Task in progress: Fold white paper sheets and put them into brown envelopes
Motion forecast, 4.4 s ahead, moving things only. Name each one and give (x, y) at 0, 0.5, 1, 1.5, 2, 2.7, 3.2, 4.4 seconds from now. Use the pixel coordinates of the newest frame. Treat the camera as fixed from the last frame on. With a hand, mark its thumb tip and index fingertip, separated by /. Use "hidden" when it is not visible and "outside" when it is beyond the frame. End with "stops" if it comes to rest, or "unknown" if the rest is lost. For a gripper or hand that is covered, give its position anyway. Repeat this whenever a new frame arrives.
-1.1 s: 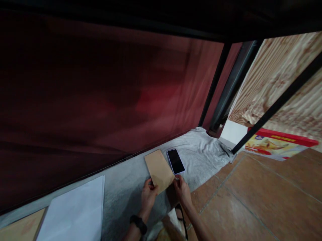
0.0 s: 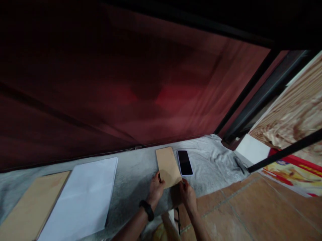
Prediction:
white paper sheet: (85, 197) (85, 197) (56, 212) (37, 226) (44, 217) (8, 238) (110, 213) (119, 197)
left hand: (163, 182)/(163, 173) (154, 192)/(153, 179) (103, 234)/(92, 219) (100, 233)/(109, 219) (80, 229)/(77, 238) (84, 224)/(92, 217) (149, 233)/(149, 221) (137, 201)/(136, 187)
right hand: (182, 183)/(180, 180) (178, 192)/(178, 182) (151, 208)/(147, 195) (150, 207)/(147, 194) (144, 204)/(141, 197) (137, 197)/(136, 193) (154, 192)/(154, 192) (144, 202)/(144, 188)

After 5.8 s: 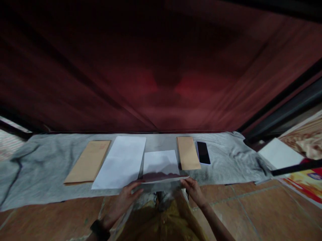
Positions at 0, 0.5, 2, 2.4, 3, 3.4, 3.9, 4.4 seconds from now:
left hand: (143, 189)/(144, 185) (145, 176)/(146, 180) (145, 171)/(144, 170) (145, 171)/(144, 170) (144, 170)/(143, 167) (163, 174)/(161, 163) (159, 174)/(159, 163) (157, 175)/(160, 164)
right hand: (182, 181)/(178, 183) (179, 171)/(178, 173) (177, 171)/(175, 167) (166, 170)/(164, 163) (160, 173)/(161, 163) (164, 174)/(161, 163) (166, 173)/(167, 163) (156, 166)/(156, 158)

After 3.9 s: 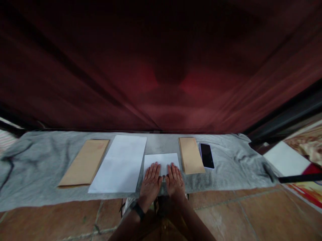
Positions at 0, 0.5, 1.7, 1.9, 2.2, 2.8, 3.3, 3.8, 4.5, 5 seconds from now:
white paper sheet: (162, 167) (163, 167) (162, 168) (162, 168) (162, 168) (162, 167) (162, 168) (163, 160) (165, 165) (165, 164)
left hand: (160, 178)/(160, 166) (158, 179)/(161, 167) (155, 191)/(151, 177) (160, 191)/(159, 177) (161, 193)/(161, 178) (161, 193)/(163, 179) (159, 191)/(163, 179) (153, 182)/(150, 169) (159, 184)/(160, 174) (170, 168)/(168, 158)
right hand: (168, 177)/(169, 166) (157, 169)/(157, 161) (166, 170)/(167, 160) (166, 170)/(166, 161) (167, 172)/(168, 162) (178, 190)/(176, 178) (169, 159)/(168, 153) (174, 161)/(174, 163) (171, 173)/(169, 164) (169, 173)/(168, 163)

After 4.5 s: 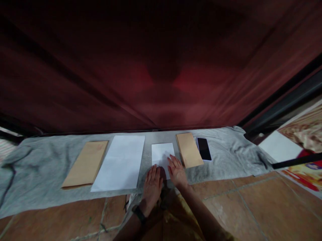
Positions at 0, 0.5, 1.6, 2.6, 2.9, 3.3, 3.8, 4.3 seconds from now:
left hand: (159, 179)/(160, 169) (168, 163)/(166, 154) (157, 178)/(162, 170) (147, 183)/(157, 177) (146, 183)/(155, 176) (148, 181)/(154, 177) (151, 173)/(150, 172) (152, 175)/(153, 173)
right hand: (170, 167)/(167, 159) (168, 168)/(167, 159) (165, 168)/(166, 158) (167, 189)/(166, 174) (173, 184)/(167, 178) (175, 182)/(169, 176) (191, 182)/(186, 181) (191, 193)/(185, 193)

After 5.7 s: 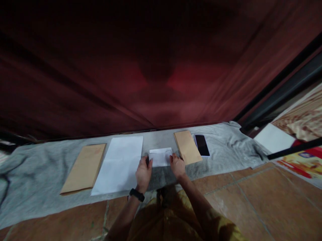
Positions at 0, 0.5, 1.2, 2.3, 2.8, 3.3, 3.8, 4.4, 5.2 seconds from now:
left hand: (151, 160)/(147, 157) (161, 171)/(161, 161) (162, 171)/(160, 160) (163, 160)/(162, 151) (157, 162)/(152, 153) (155, 159)/(153, 152) (147, 155)/(146, 150) (152, 161)/(152, 164) (164, 163)/(160, 155)
right hand: (172, 158)/(173, 158) (171, 155)/(172, 155) (171, 156)/(172, 153) (166, 162)/(166, 152) (165, 162)/(166, 152) (165, 161)/(166, 152) (168, 161)/(163, 158) (166, 158)/(162, 151) (163, 167)/(160, 157)

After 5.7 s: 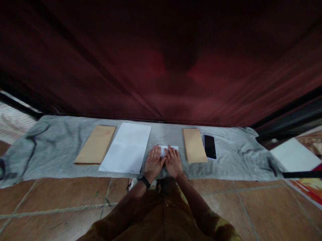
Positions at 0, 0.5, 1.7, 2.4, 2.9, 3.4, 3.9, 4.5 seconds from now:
white paper sheet: (166, 154) (167, 155) (166, 155) (166, 155) (168, 153) (165, 154) (166, 139) (165, 156)
left hand: (163, 159)/(160, 149) (164, 159)/(161, 148) (164, 179)/(165, 163) (164, 178)/(165, 163) (164, 158)/(162, 148) (158, 164)/(155, 153) (149, 154)/(149, 144) (165, 172)/(164, 159)
right hand: (167, 158)/(165, 150) (169, 157)/(172, 148) (171, 157)/(173, 148) (169, 156)/(169, 147) (169, 155)/(171, 147) (172, 152)/(171, 145) (176, 146)/(172, 144) (170, 163)/(167, 157)

